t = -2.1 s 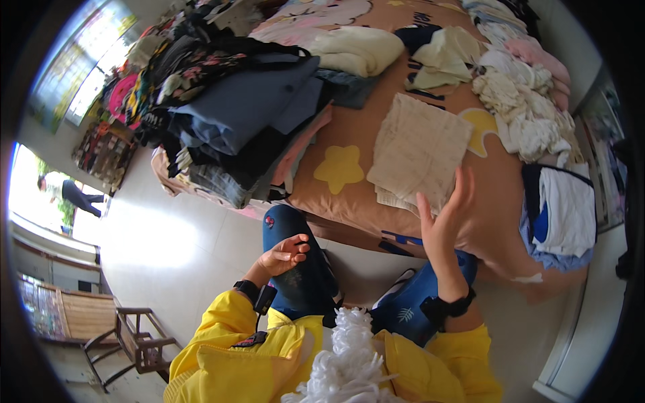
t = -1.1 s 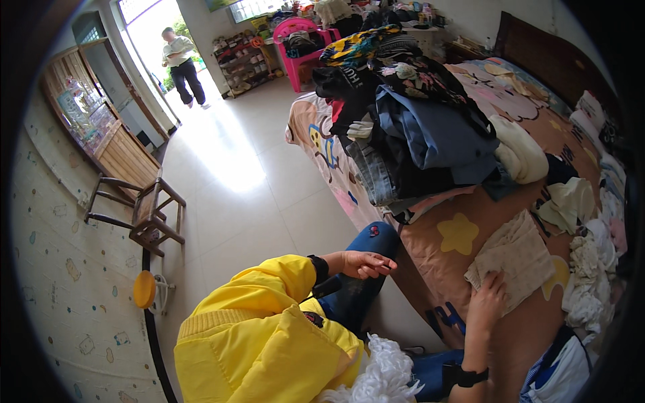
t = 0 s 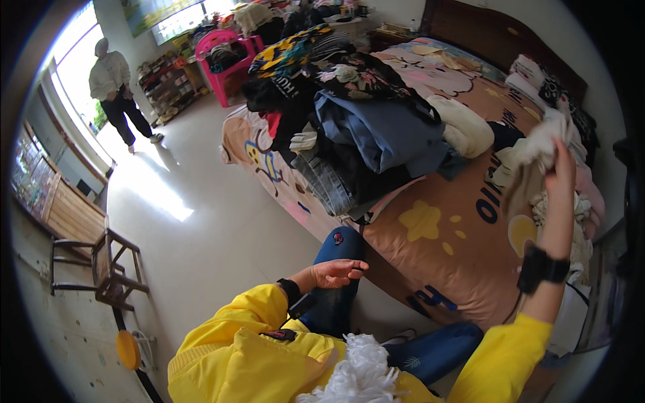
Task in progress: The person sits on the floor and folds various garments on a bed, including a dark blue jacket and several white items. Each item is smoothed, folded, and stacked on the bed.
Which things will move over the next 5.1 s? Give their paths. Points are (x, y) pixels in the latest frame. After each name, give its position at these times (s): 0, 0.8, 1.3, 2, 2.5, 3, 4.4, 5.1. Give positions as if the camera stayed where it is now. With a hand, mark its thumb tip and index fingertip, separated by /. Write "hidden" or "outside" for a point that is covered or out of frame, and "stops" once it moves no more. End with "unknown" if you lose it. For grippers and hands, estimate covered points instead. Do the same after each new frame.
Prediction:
folded beige patterned garment: (529, 166) (358, 99) (351, 96) stops
crumpled cream garment: (551, 213) (551, 213) (551, 213) (551, 213) (551, 213) (551, 213) (550, 219) (525, 209)
left hand: (352, 262)/(365, 267) (351, 262)/(366, 269) (352, 262)/(367, 268) (350, 267)/(365, 266) (348, 286)/(366, 270) (407, 226)/(412, 214) (417, 220)/(423, 199) (419, 220)/(423, 199)
right hand: (554, 135)/(551, 132) (345, 142)/(351, 109) (391, 129)/(395, 96) (396, 133)/(395, 104) (453, 226)/(455, 216) (451, 241)/(457, 227) (545, 236)/(564, 227) (533, 229)/(541, 219)

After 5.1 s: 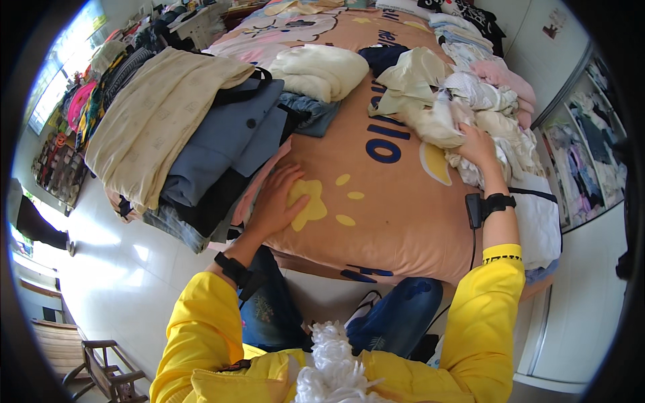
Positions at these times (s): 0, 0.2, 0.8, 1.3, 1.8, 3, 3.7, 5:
navy track pants with white stripes: (383, 56) (383, 56) (383, 56) (383, 56) (383, 61) (316, 240) (300, 245) (277, 277)
crumpled cream garment: (438, 123) (424, 126) (395, 163) stops
pale green garment: (413, 77) (413, 77) (413, 77) (439, 68) (420, 77) stops
left hand: (306, 198)/(301, 173) (305, 198)/(300, 174) (300, 201)/(300, 179) (301, 209)/(300, 184) (299, 212)/(299, 188) (289, 243)/(303, 238) (285, 268)/(306, 258) (195, 290)/(198, 280)
right hand: (455, 145)/(460, 130) (458, 141)/(459, 120) (363, 116)/(360, 100) (425, 87)/(427, 85) (405, 82)/(400, 71) (361, 281)/(341, 272) (349, 229)/(366, 194) (509, 175)/(504, 169)

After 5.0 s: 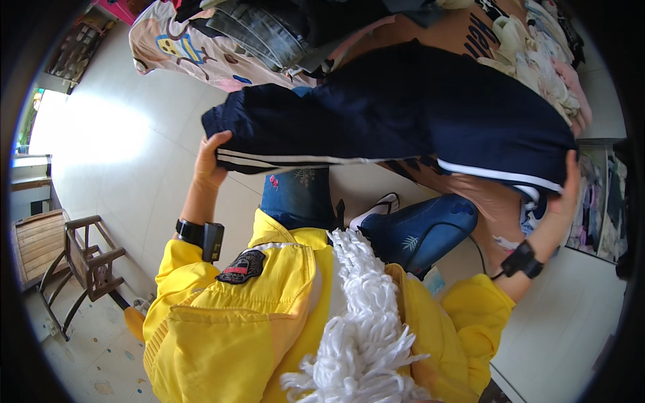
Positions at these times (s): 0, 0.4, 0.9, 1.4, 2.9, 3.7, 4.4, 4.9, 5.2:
navy track pants with white stripes: (403, 113) (385, 134) (372, 138) (336, 138) (327, 125) (373, 137) (347, 131) (351, 137) (380, 148)
left hand: (228, 133)/(233, 123) (176, 120)/(182, 106) (184, 146)/(186, 140) (181, 152)/(183, 134) (193, 188)/(212, 143) (212, 188)/(193, 147) (169, 121)/(173, 115) (158, 138)/(160, 128) (217, 211)/(222, 200)
right hand: (567, 150)/(559, 146) (595, 178)/(591, 178) (555, 143)/(559, 144) (543, 126)/(549, 119) (352, 24)/(374, 10) (482, 160)/(479, 152) (566, 117)/(566, 111) (596, 117)/(594, 106) (518, 202)/(510, 185)

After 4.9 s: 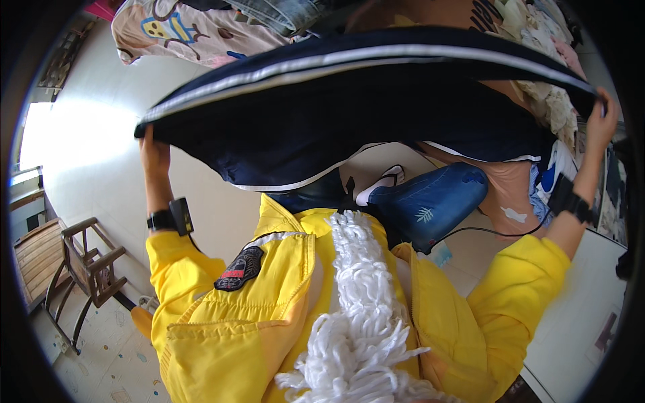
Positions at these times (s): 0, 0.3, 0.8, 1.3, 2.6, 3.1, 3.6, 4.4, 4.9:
navy track pants with white stripes: (368, 106) (389, 119) (397, 118) (393, 119) (377, 114) (363, 102) (348, 115) stops
left hand: (149, 125)/(150, 115) (217, 195)/(221, 184) (256, 144)/(268, 150) (271, 159)/(274, 157) (258, 160)/(270, 164) (204, 170)/(221, 161) (158, 178)/(176, 154) (164, 161)/(177, 155) (156, 158)/(168, 148)
right hand: (601, 99)/(599, 88) (526, 174)/(518, 157) (527, 141)/(531, 127) (555, 131)/(555, 126) (384, 60)/(383, 61) (386, 44)/(397, 44) (411, 72)/(412, 62) (323, 161)/(317, 145) (321, 162)/(320, 160)

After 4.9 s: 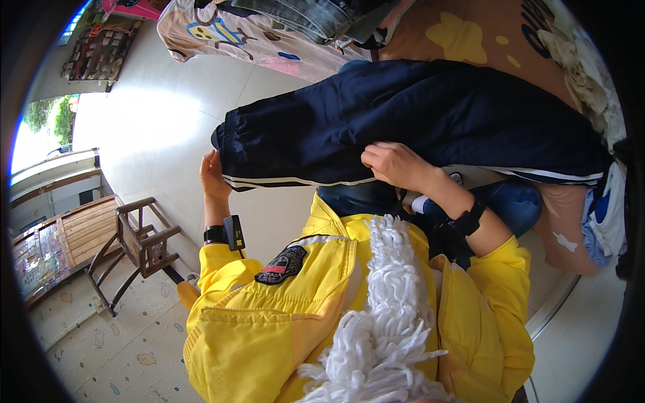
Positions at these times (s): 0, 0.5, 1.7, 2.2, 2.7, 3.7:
navy track pants with white stripes: (398, 123) (415, 121) (415, 122) (419, 121) (422, 122) (425, 121)
left hand: (212, 153)/(224, 145) (275, 148)/(282, 125) (298, 133)/(301, 113) (300, 147)/(282, 111) (294, 142)/(287, 140) (228, 137)/(241, 139)
right hand: (373, 167)/(371, 165) (300, 142)/(300, 111) (296, 159)/(306, 129) (318, 129)/(327, 107) (308, 152)/(307, 121) (462, 110)/(471, 85)

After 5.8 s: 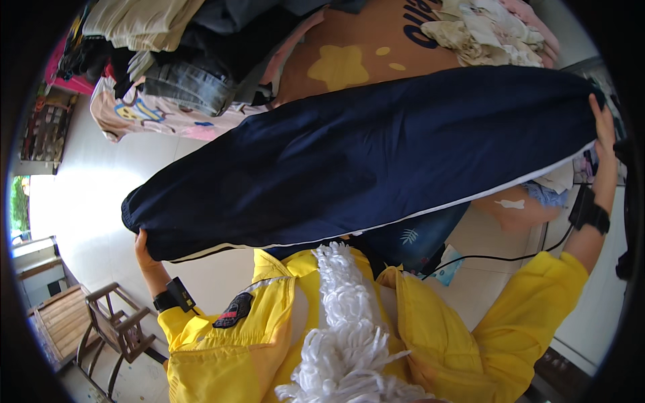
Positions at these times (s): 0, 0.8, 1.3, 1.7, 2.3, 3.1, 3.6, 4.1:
navy track pants with white stripes: (368, 156) (334, 138) (335, 139) (325, 141) (319, 143) (423, 142) (438, 99) (412, 100)
left hand: (144, 228)/(152, 216) (195, 218)/(211, 206) (196, 217)/(211, 206) (199, 217)/(215, 207) (200, 221)/(214, 210) (222, 215)/(233, 175) (331, 79)/(335, 77) (330, 79)/(334, 81)
right hand: (585, 91)/(582, 93) (382, 132)/(396, 101) (364, 134)/(387, 109) (346, 139)/(361, 112) (429, 103)/(442, 87) (572, 94)/(578, 73) (537, 73)/(547, 57) (332, 123)/(336, 109)

